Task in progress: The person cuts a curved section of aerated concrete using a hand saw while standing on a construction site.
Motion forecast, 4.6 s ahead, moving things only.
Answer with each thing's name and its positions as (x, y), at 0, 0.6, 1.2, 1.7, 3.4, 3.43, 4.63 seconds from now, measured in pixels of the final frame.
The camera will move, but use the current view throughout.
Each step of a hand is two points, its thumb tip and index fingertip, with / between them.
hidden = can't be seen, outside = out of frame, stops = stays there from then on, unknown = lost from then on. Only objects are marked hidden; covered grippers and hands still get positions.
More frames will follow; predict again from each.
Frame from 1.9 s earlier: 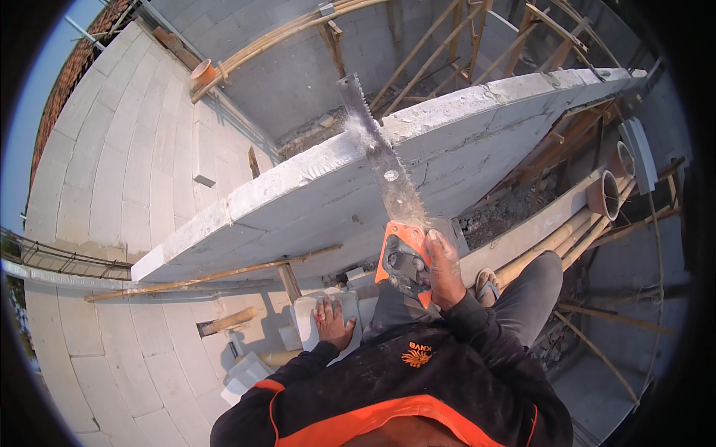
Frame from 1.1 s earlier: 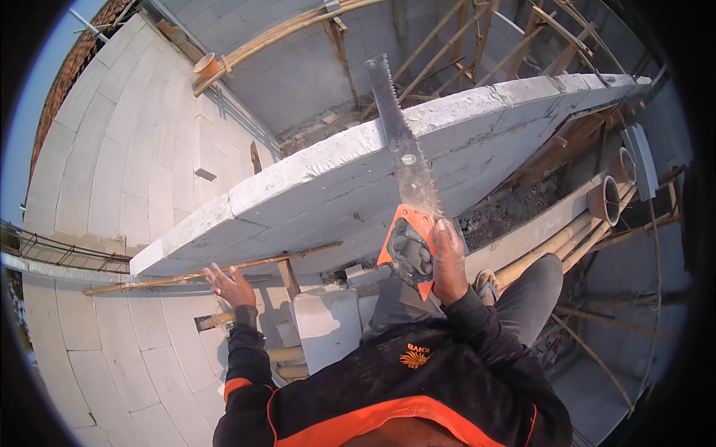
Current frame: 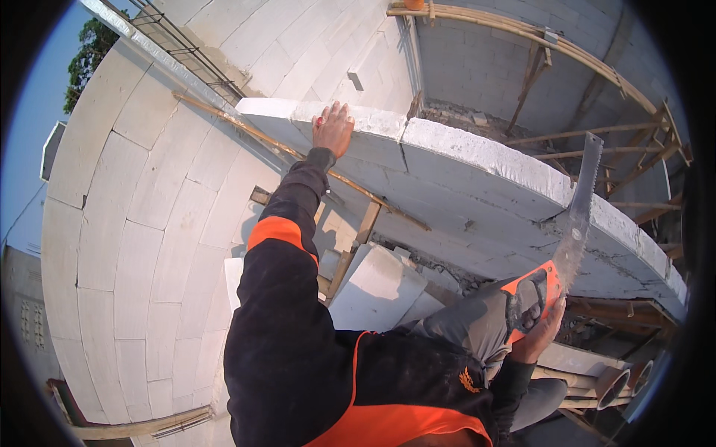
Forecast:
hand saw with orange handle: (571, 251) (550, 238) (594, 254) (588, 258) (550, 240) (536, 234) (602, 262)
left hand: (350, 122)/(344, 106) (341, 125)/(341, 108) (336, 123)/(334, 106) (341, 121)/(337, 103) (335, 115)/(332, 99) (335, 115)/(331, 100) (336, 121)/(333, 104)
right hand: (564, 303)/(558, 288) (548, 290)/(542, 279) (568, 301)/(560, 297) (558, 298)/(550, 294) (540, 293)/(531, 285) (534, 289)/(524, 281) (566, 302)/(560, 289)

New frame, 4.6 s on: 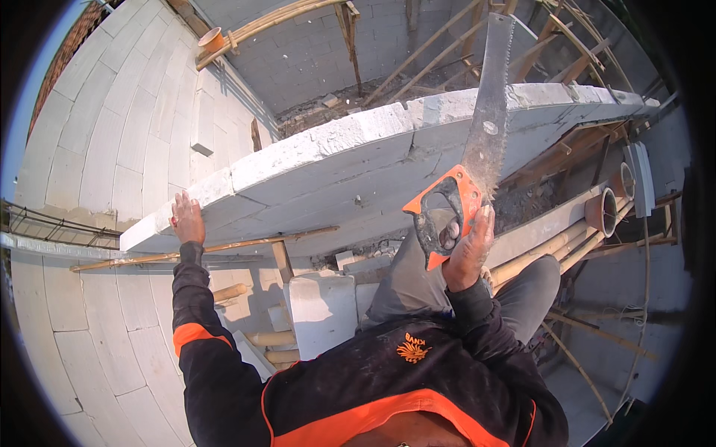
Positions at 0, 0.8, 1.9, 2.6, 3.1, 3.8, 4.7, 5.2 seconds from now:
hand saw with orange handle: (484, 149) (481, 152) (374, 180) (461, 157) (391, 172) (389, 160) (309, 207) (299, 171)
right hand: (476, 210)/(461, 203) (475, 212)/(462, 214) (415, 225)/(403, 228) (449, 213)/(438, 214) (428, 218)/(415, 215) (434, 224)/(431, 205) (374, 239)/(356, 220) (340, 205)/(331, 218)

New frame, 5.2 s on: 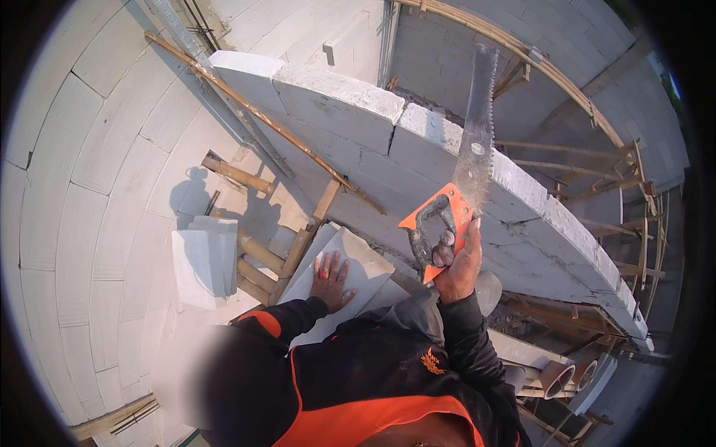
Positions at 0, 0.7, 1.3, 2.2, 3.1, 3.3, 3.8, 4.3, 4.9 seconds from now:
hand saw with orange handle: (473, 168) (387, 150) (450, 145) (412, 150) (435, 158) (442, 163) (418, 151) (425, 155) (375, 129)
right hand: (480, 220)/(459, 220) (402, 194)/(386, 201) (437, 190)/(414, 188) (426, 203)/(402, 204) (475, 238)/(460, 237) (501, 262)/(488, 259) stops

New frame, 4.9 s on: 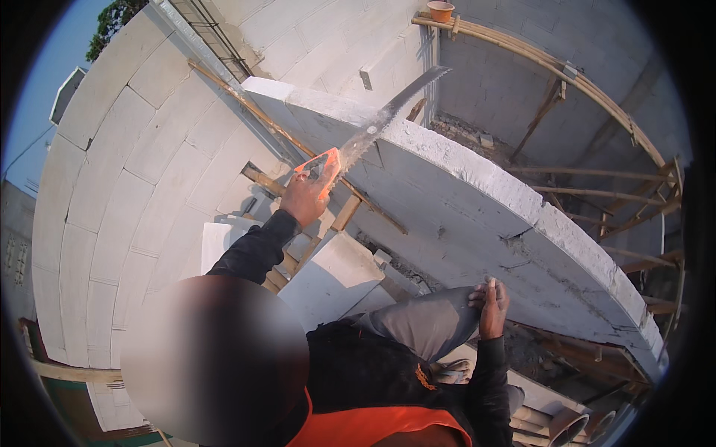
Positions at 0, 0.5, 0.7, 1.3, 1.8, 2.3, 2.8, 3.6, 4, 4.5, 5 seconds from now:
hand saw with orange handle: (362, 140) (377, 137) (388, 149) (368, 134) (389, 138) (403, 144) (384, 140) (410, 146) (397, 140) (399, 155) (356, 140)
left hand: (319, 193)/(332, 162) (334, 194)/(340, 161) (336, 207)/(352, 176) (331, 193)/(337, 158) (335, 199)/(353, 164) (341, 199)/(360, 169) (331, 193)/(347, 160) (342, 200)/(360, 166) (336, 196)/(348, 162) (331, 203)/(345, 171) (317, 190)/(324, 158)

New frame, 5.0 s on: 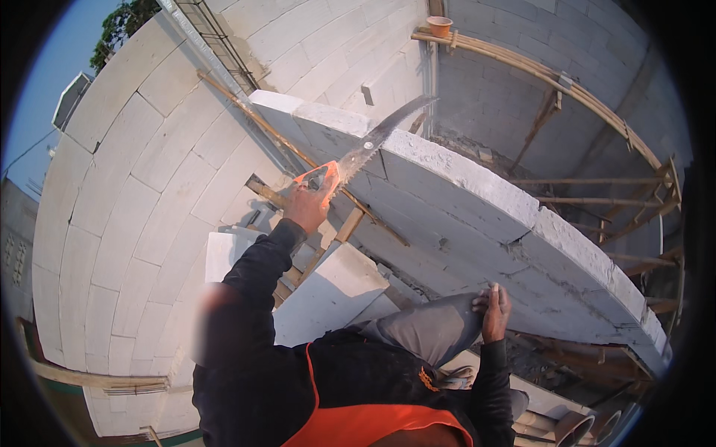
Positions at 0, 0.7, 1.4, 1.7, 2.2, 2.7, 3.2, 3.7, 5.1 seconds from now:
hand saw with orange handle: (359, 154) (357, 134) (350, 147) (401, 163) (387, 158) (405, 191) (440, 199) (428, 172) (354, 155)
left hand: (322, 202)/(329, 172) (317, 198)/(322, 163) (316, 198)/(326, 168) (338, 211)/(358, 183) (332, 209)/(348, 178) (389, 248)/(381, 215) (394, 292)/(389, 256) (345, 303)/(337, 277) (348, 307)/(342, 280)
right hand: (496, 286)/(487, 284) (497, 286)/(487, 284) (497, 285)/(488, 283) (499, 286)/(490, 284) (499, 285)/(490, 283) (419, 261)/(421, 245) (446, 244)/(437, 236) (426, 215)/(417, 221) (386, 213)/(376, 183)

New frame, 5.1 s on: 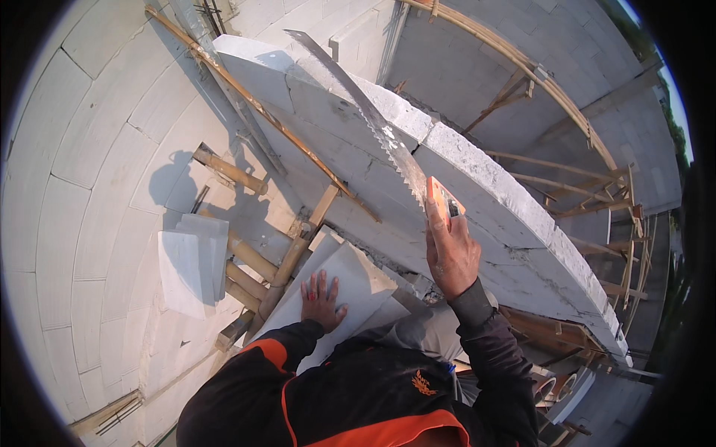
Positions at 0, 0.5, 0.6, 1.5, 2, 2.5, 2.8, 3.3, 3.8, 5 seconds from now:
hand saw with orange handle: (398, 151) (446, 175) (442, 174) (434, 143) (405, 146) (449, 167) (420, 173) (422, 191) (408, 180) (388, 165)
left hand: (345, 307)/(335, 279) (345, 307)/(335, 279) (344, 307)/(333, 278) (344, 307)/(334, 279) (345, 308)/(335, 280) (344, 308)/(334, 280) (342, 306)/(332, 279) (288, 100)/(296, 71) (291, 96)/(306, 73) (290, 96)/(307, 73)
right hand: (435, 230)/(434, 198) (461, 219)/(440, 221) (452, 218)/(433, 218) (432, 184)/(416, 189) (414, 197)/(401, 204) (436, 215)/(419, 217) (423, 227)/(406, 233) (428, 233)/(404, 238) (395, 227)/(374, 229) (396, 206)/(376, 211)

